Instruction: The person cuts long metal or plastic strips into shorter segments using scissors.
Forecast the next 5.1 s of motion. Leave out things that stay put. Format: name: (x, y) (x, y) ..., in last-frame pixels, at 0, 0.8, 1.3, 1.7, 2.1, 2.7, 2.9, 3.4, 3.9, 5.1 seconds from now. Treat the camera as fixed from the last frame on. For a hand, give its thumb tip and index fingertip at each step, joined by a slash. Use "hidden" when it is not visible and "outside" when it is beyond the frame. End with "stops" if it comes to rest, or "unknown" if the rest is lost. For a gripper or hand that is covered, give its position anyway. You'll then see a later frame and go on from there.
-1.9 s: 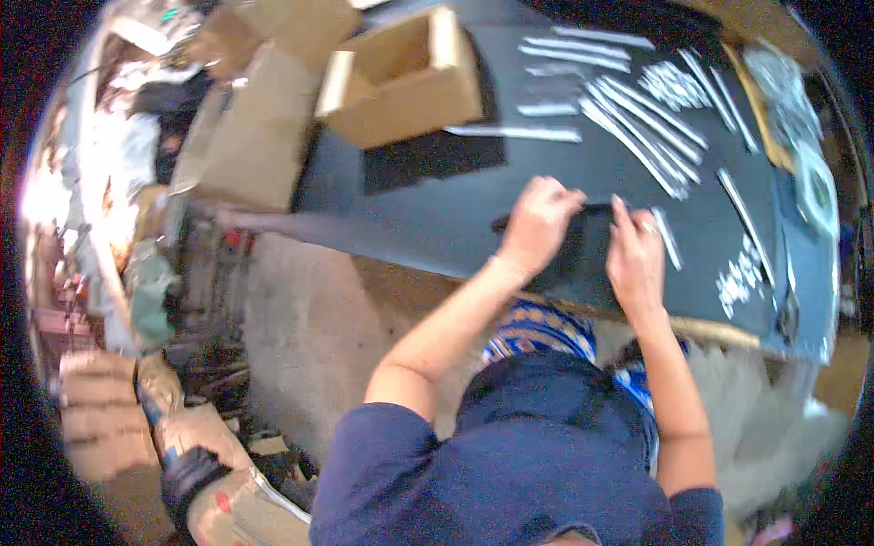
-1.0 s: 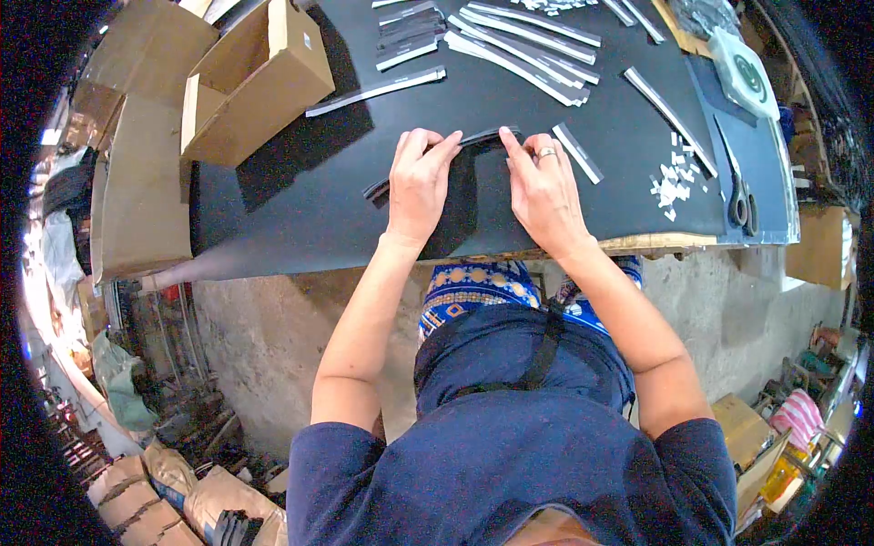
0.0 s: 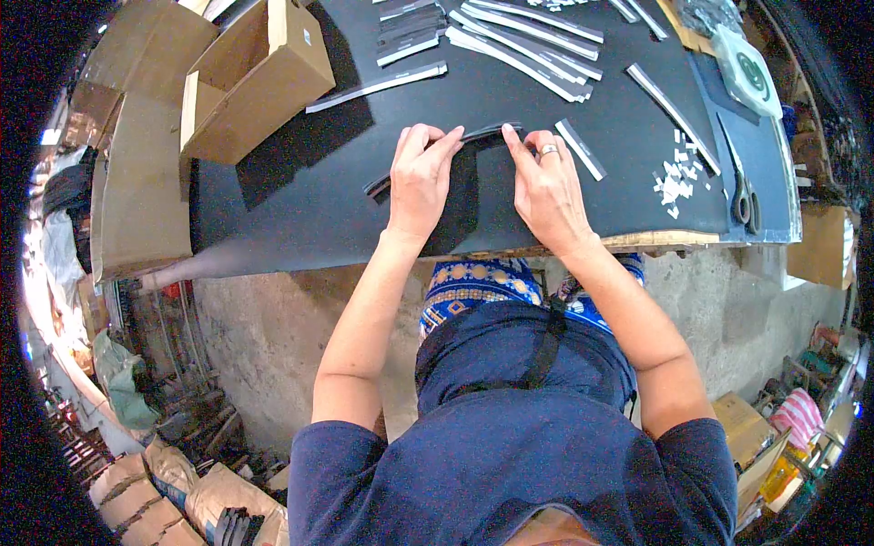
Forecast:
bundle of grey-and-white strips: (444, 146) (443, 146) (436, 150) (465, 177) (474, 174) (468, 174) (468, 175) (467, 176) (469, 172) (488, 162)
long grey-and-white strip: hidden hidden (457, 136) (435, 146) stops
short grey-and-white strip: (582, 149) (582, 149) (582, 149) (582, 149) (582, 149) (582, 149) (582, 149) (582, 149) (581, 148) (536, 159)
left hand: (457, 148)/(461, 130) (456, 147)/(461, 130) (453, 145)/(458, 117) (495, 175)/(500, 162) (499, 174)/(499, 161) (495, 175)/(502, 160) (495, 175)/(503, 161) (490, 178)/(496, 162) (479, 175)/(483, 163) (506, 163)/(513, 151)
right hand: (522, 168)/(509, 129) (511, 132)/(513, 126) (508, 131)/(510, 125) (540, 166)/(543, 164) (532, 190)/(577, 121) (542, 194)/(567, 114) (543, 190)/(565, 112) (533, 168)/(530, 166) (589, 171)/(607, 156) (558, 171)/(564, 166)

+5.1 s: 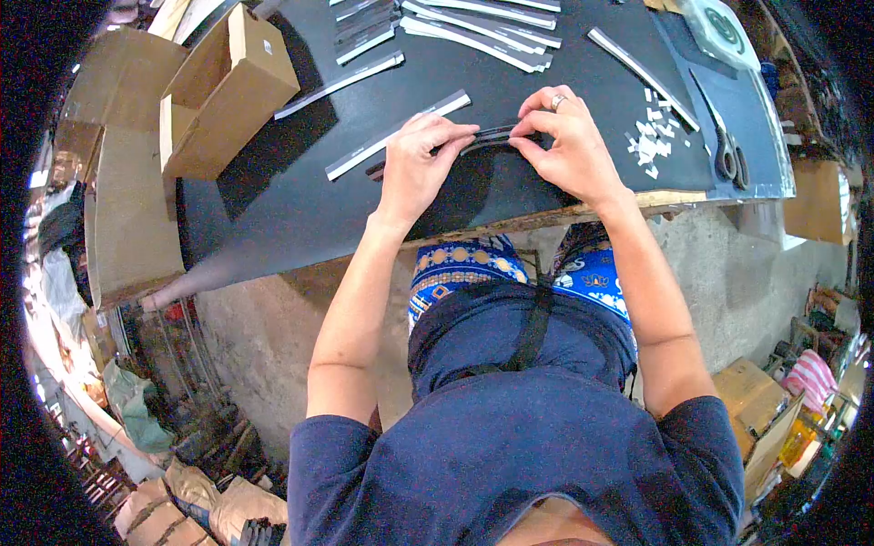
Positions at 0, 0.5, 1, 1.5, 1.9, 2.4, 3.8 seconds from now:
bundle of grey-and-white strips: (448, 142) (448, 143) (446, 143) (447, 143) (449, 145) (480, 142) (535, 158)
left hand: (467, 140)/(472, 127) (465, 143)/(474, 128) (465, 144)/(474, 131) (465, 144)/(473, 129) (476, 145)/(478, 129) (482, 146)/(480, 134) (562, 146)/(557, 149)
right hand: (520, 141)/(526, 136) (516, 138)/(522, 131) (515, 135)/(519, 127) (512, 131)/(506, 116) (519, 130)/(508, 125) (525, 128)/(512, 109) (576, 164)/(572, 138)

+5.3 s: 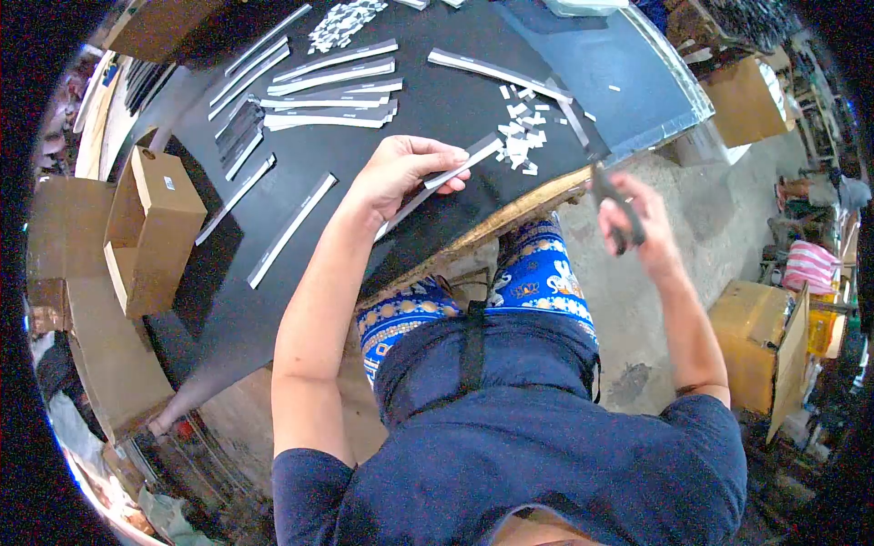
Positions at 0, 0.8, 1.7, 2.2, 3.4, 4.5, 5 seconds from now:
black-handled scissors: (601, 184) (525, 200) (522, 198) (525, 200) (504, 105) (478, 106) (531, 203)
bundle of grey-and-white strips: (436, 183) (436, 184) (436, 185) (436, 185) (435, 183) (423, 219) (403, 207)
right hand: (600, 204)/(598, 184) (521, 226)/(523, 211) (520, 226)/(522, 207) (523, 227)/(523, 207) (479, 144)/(504, 114) (469, 143)/(476, 115) (545, 265)/(540, 205)

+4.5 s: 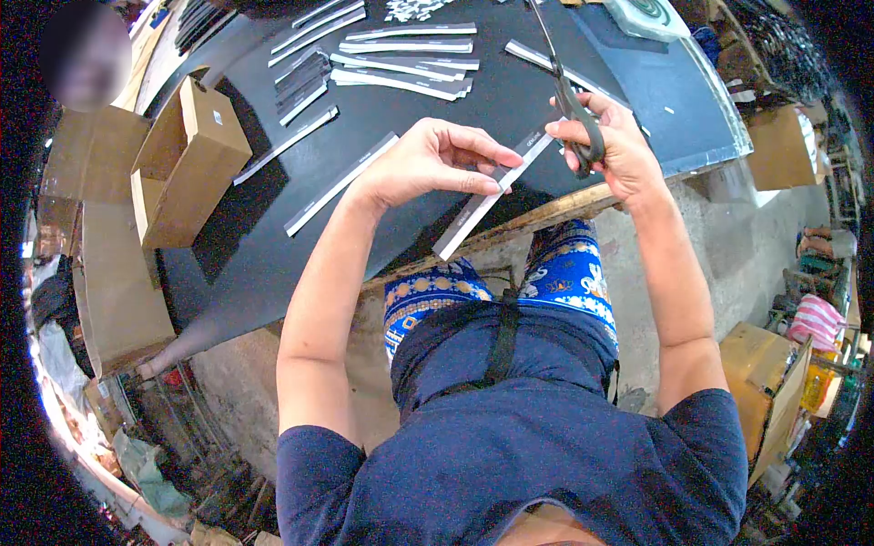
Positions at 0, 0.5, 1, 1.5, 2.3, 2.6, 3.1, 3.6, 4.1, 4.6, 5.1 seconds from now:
black-handled scissors: (565, 96) (610, 189) (573, 237) (566, 228) (566, 224) (545, 224) (529, 227) (526, 227) stops
bundle of grey-and-white strips: (494, 190) (478, 174) (488, 178) (492, 184) (498, 184) (479, 191) (472, 189) (472, 185) (475, 180) (447, 205) (445, 205)
left hand: (495, 192)/(514, 166) (475, 179)/(493, 149) (485, 183)/(506, 151) (494, 188)/(517, 159) (498, 191)/(520, 163) (485, 190)/(505, 167) (460, 166)/(456, 146) (473, 177)/(474, 189) stops
right hand: (552, 127)/(555, 105) (612, 246)/(603, 197) (576, 289)/(581, 259) (570, 280)/(573, 249) (569, 276)/(572, 248) (543, 258)/(550, 248) (525, 252)/(537, 252) (515, 256)/(529, 250) (514, 248)/(530, 247) (508, 241)/(526, 245) (507, 243)/(529, 245)

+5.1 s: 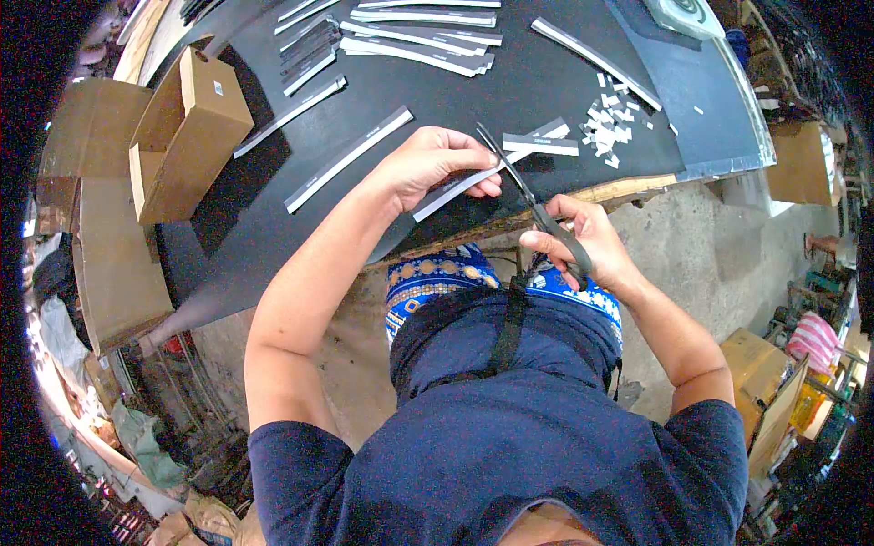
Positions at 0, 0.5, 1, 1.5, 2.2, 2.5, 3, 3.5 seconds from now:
black-handled scissors: (539, 213) (562, 204) (693, 121) (686, 125) stops
bundle of grey-and-white strips: (457, 190) (441, 187) (431, 179) (437, 160) (409, 163) (411, 166) (415, 163) (412, 171)
left hand: (494, 156)/(493, 168) (471, 149)/(474, 163) (455, 147)/(456, 152) (459, 158)/(452, 96) (387, 181)/(387, 160) (380, 191)/(379, 174) (388, 187)/(385, 170) (388, 187)/(389, 173)
right hand: (522, 237)/(544, 239) (557, 239)/(571, 222) (690, 128)/(714, 113) (525, 132)/(517, 95) (454, 144)/(437, 125) (461, 138)/(447, 129) (472, 144)/(443, 137) (541, 135)/(538, 119)

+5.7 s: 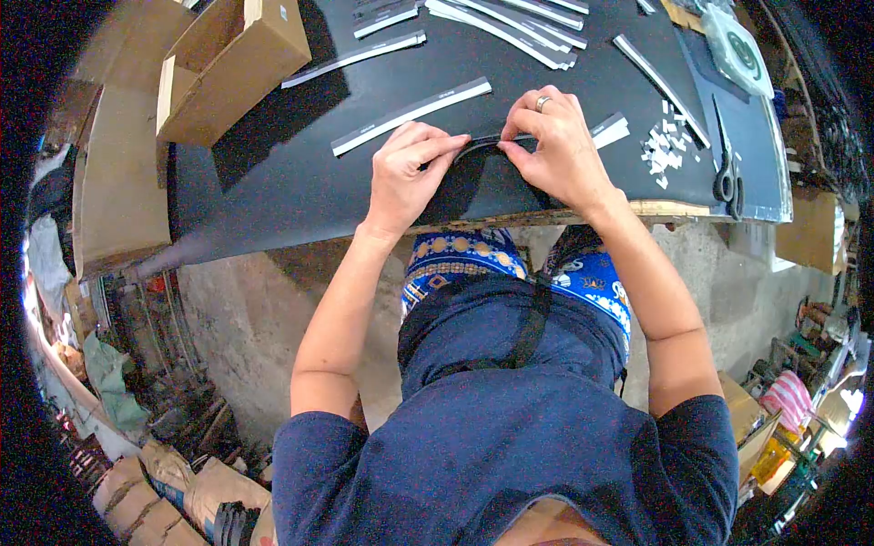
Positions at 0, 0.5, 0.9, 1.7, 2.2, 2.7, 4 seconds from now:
black-handled scissors: (727, 167) (727, 167) (727, 167) (727, 167) (727, 167) (727, 167) (701, 241)
bundle of grey-and-white strips: (478, 142) (477, 143) (478, 141) (566, 157) (622, 184) (629, 188) (654, 144)
right hand: (511, 144)/(515, 139) (510, 142)/(513, 139) (511, 136)/(505, 122) (581, 168)/(580, 125) (629, 203)/(630, 172) (635, 203)/(638, 175) (700, 257)/(695, 245)

